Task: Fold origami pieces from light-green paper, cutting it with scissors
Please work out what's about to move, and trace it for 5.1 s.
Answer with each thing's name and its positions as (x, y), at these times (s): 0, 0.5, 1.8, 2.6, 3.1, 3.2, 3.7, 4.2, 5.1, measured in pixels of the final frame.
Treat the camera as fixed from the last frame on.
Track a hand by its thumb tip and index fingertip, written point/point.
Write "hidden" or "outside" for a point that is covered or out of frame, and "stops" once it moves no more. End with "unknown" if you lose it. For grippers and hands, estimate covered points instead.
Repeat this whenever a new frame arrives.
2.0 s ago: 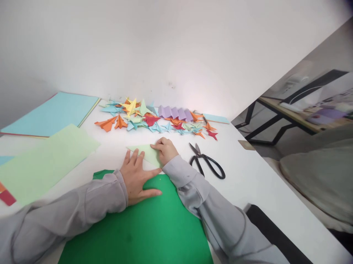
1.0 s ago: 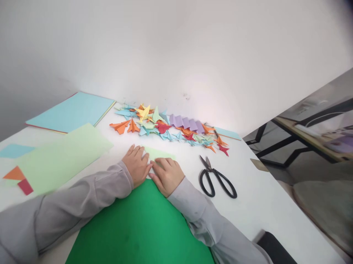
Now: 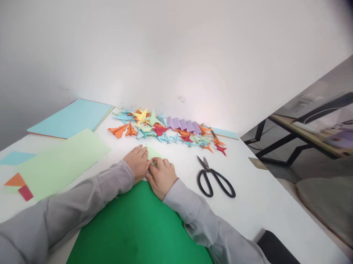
light-green folded paper: (153, 153) (154, 153) (152, 152) (157, 164) (158, 165) (159, 166) (156, 165) stops
left hand: (151, 160)/(149, 150) (159, 160)/(148, 146) (150, 149)/(149, 150) (151, 159)/(148, 148) (153, 163)/(149, 151) (154, 161)/(149, 149) (147, 158)/(150, 151) (155, 178)/(152, 168) (147, 144)/(148, 146)
right hand: (146, 174)/(148, 167) (146, 175)/(147, 167) (140, 163)/(147, 160) (142, 189)/(148, 183) (141, 191)/(146, 178) (140, 192)/(146, 178) (142, 191)/(145, 178) (146, 191)/(145, 183) (147, 184)/(146, 179)

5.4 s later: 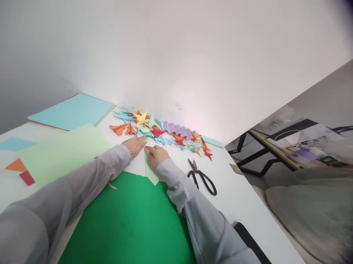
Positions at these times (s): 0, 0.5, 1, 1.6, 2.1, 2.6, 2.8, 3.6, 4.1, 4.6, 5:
light-green folded paper: (151, 167) (151, 159) (153, 162) (154, 167) (160, 159) (159, 158) (157, 159) (165, 149) stops
left hand: (145, 141)/(146, 140) (150, 148)/(147, 148) (147, 151)/(148, 144) (145, 148)/(149, 141) (156, 156)/(154, 141) (155, 155)/(154, 143) (155, 155)/(154, 142) (159, 159)/(160, 153) (160, 155)/(154, 148) (161, 158)/(157, 154) (161, 159)/(156, 154)
right hand: (151, 154)/(145, 149) (150, 173)/(144, 169) (159, 174)/(152, 168) (155, 163)/(163, 153) (173, 147)/(170, 148) (168, 157)/(167, 150) (162, 163)/(159, 158) (164, 161)/(165, 156) (165, 155)/(173, 152) (164, 157)/(167, 155) (165, 155)/(165, 154)

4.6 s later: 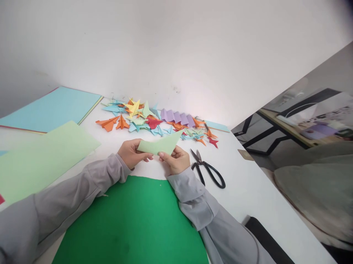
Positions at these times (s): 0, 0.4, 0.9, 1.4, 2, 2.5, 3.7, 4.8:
light-green folded paper: (161, 145) (160, 147) (159, 145) (162, 143) (166, 149) (165, 150) (167, 150) (159, 150)
left hand: (155, 156)/(151, 150) (155, 156)/(149, 151) (154, 153)/(150, 150) (154, 147)/(151, 150) (152, 153)/(152, 155) (149, 154)/(153, 156) (148, 154)/(154, 155) (153, 163)/(153, 159)

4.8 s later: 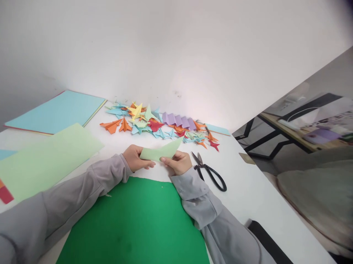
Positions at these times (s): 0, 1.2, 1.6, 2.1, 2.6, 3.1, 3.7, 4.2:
light-green folded paper: (162, 153) (162, 151) (161, 150) (160, 149) (160, 149) (159, 148) (159, 150) (156, 147)
left hand: (156, 165)/(155, 161) (157, 162)/(153, 159) (159, 160)/(154, 158) (159, 160)/(154, 157) (158, 159)/(154, 157) (158, 161)/(155, 155) (161, 163)/(155, 157) (157, 159)/(152, 154)
right hand: (160, 159)/(162, 156) (155, 161)/(156, 163) (154, 160)/(158, 163) (154, 159)/(159, 162) (155, 158)/(158, 161) (156, 157)/(160, 164) (154, 161)/(157, 163) (160, 154)/(161, 164)

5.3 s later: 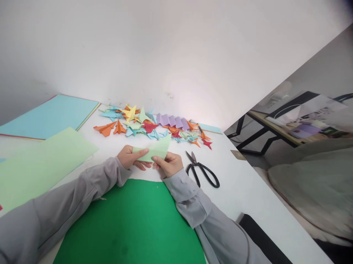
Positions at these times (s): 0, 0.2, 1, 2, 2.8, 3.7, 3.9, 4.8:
left hand: (152, 153)/(151, 158) (152, 151)/(149, 156) (154, 163)/(149, 161) (153, 165)/(148, 157) (152, 163)/(147, 157) (150, 161)/(149, 148) (146, 157)/(147, 145) (145, 154)/(147, 157)
right hand: (153, 156)/(155, 161) (153, 156)/(154, 163) (157, 151)/(156, 160) (151, 165)/(153, 150) (149, 164)/(150, 159) (154, 158)/(159, 163) (156, 157)/(160, 161) (153, 160)/(152, 155)

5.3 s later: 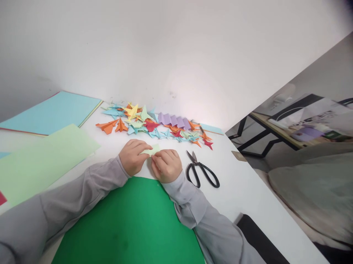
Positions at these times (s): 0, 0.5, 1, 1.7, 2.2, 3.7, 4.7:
light-green folded paper: (153, 150) (151, 149) (151, 150) (152, 148) (159, 146) (153, 148) (150, 157)
left hand: (146, 155)/(150, 159) (143, 151)/(146, 156) (146, 156)/(150, 158) (140, 148)/(139, 150) (134, 143)/(135, 145) (148, 146)/(148, 149) (146, 140)/(146, 143)
right hand: (153, 159)/(152, 161) (160, 154)/(159, 156) (153, 158)/(150, 158) (161, 154)/(156, 154) (165, 151)/(160, 153) (165, 152)/(158, 148) (147, 160)/(150, 152)

